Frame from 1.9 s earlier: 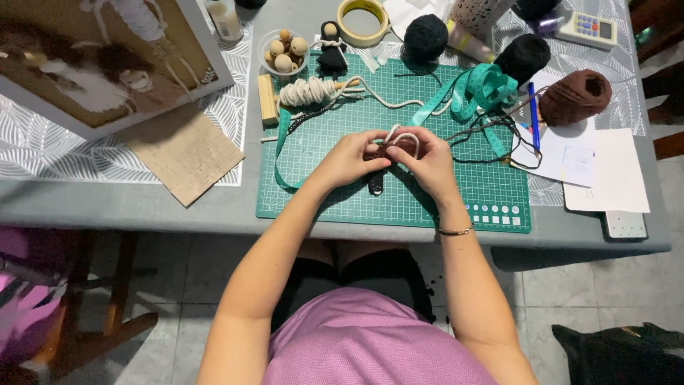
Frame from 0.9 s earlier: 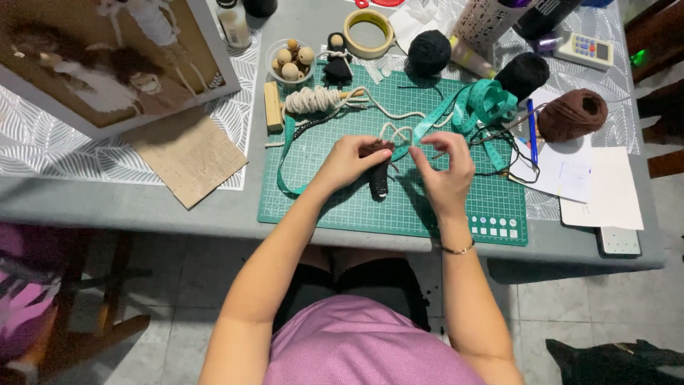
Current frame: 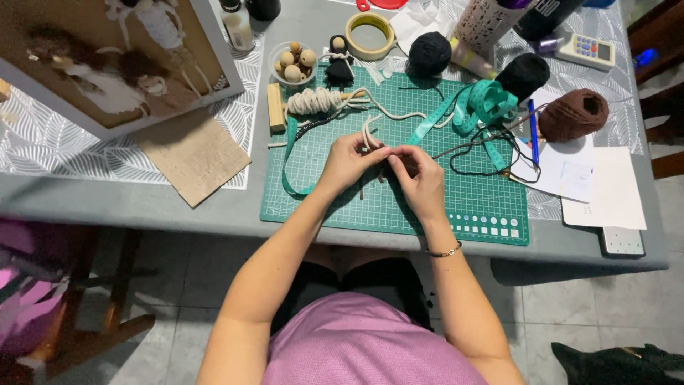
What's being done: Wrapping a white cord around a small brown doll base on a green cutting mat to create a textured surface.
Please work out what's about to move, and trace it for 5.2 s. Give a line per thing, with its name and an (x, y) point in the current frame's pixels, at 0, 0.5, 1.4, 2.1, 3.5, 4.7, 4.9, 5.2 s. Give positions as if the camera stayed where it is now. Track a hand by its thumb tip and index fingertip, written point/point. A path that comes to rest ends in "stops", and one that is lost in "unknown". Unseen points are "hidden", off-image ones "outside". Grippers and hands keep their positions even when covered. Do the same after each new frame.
small brown and black yarn doll with white cord legs: (385, 164) (382, 161) (384, 161) (391, 171) (399, 155) stops
left hand: (396, 153)/(388, 147) (386, 145)/(381, 151) (393, 150)/(387, 151) (399, 167)/(399, 153) (398, 151)/(394, 146) (388, 152)/(393, 150) stops
right hand: (390, 156)/(391, 153) (389, 159)/(392, 155) (394, 158)/(395, 146) (399, 164)/(396, 158) (405, 154)/(413, 143) (407, 153)/(414, 134) (404, 152)/(413, 132) (401, 151)/(410, 132)

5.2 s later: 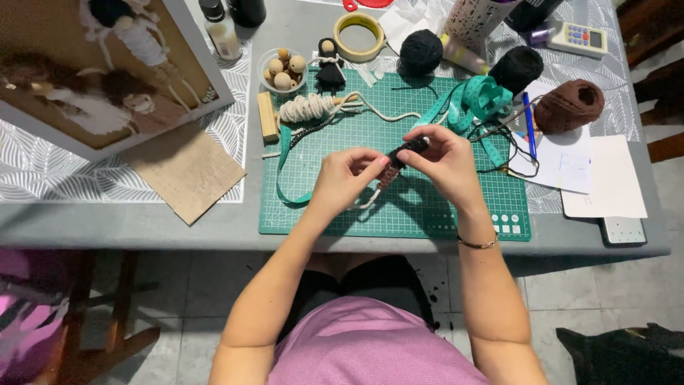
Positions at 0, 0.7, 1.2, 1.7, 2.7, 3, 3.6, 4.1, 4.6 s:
small brown and black yarn doll with white cord legs: (393, 166) (390, 186) (387, 198) stops
left hand: (387, 161)/(390, 158) (377, 149)/(377, 153) (370, 206)/(368, 186) (390, 209)/(387, 200) (390, 209)/(391, 200) (383, 208)/(395, 199) (389, 215)/(394, 205) (396, 217)/(396, 201) (396, 229)/(398, 206)
right hand: (397, 156)/(405, 137) (396, 206)/(393, 207) (420, 205)/(413, 196) (397, 202)/(399, 194) (396, 206)/(399, 206) (399, 211)/(407, 208) (413, 199)/(409, 195) (394, 187)/(399, 187) (399, 201)/(397, 198)

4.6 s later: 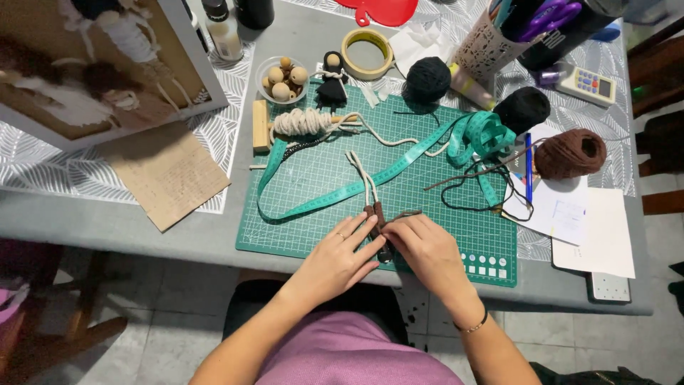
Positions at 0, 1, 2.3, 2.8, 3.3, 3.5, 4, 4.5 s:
left hand: (380, 262)/(385, 237) (368, 290)/(375, 253) (375, 295)/(390, 242) (364, 251)/(355, 217) (371, 227)/(370, 223) (377, 225)/(376, 222) (378, 227)/(375, 226) (374, 252)/(379, 230)
right hand: (386, 232)/(385, 229) (387, 255)/(386, 249) (394, 218)/(395, 217) (406, 224)/(405, 214) (385, 237)/(382, 233) (383, 238)/(381, 235) (386, 230)/(382, 227) (385, 231)/(383, 229)

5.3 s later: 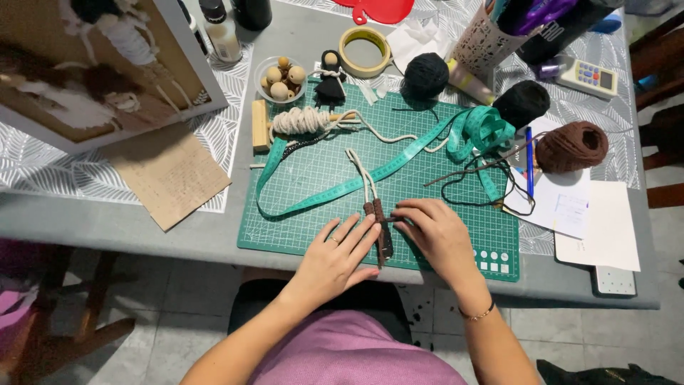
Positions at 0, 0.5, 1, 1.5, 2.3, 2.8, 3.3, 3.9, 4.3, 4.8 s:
left hand: (381, 271)/(380, 228) (381, 276)/(379, 230) (377, 285)/(378, 233) (376, 261)/(382, 226) (374, 235)/(379, 219) (373, 227)/(371, 225) (375, 223)/(376, 219) (363, 214)/(369, 211) (384, 220)/(384, 209) (376, 214)/(377, 207)
right hand: (399, 220)/(394, 214) (380, 227)/(381, 224) (397, 241)/(382, 232) (403, 245)/(399, 229) (386, 237)/(387, 225) (395, 226)/(390, 219) (389, 221)/(384, 211) (403, 221)/(401, 210) (389, 218)/(383, 204) (370, 234)/(375, 223)

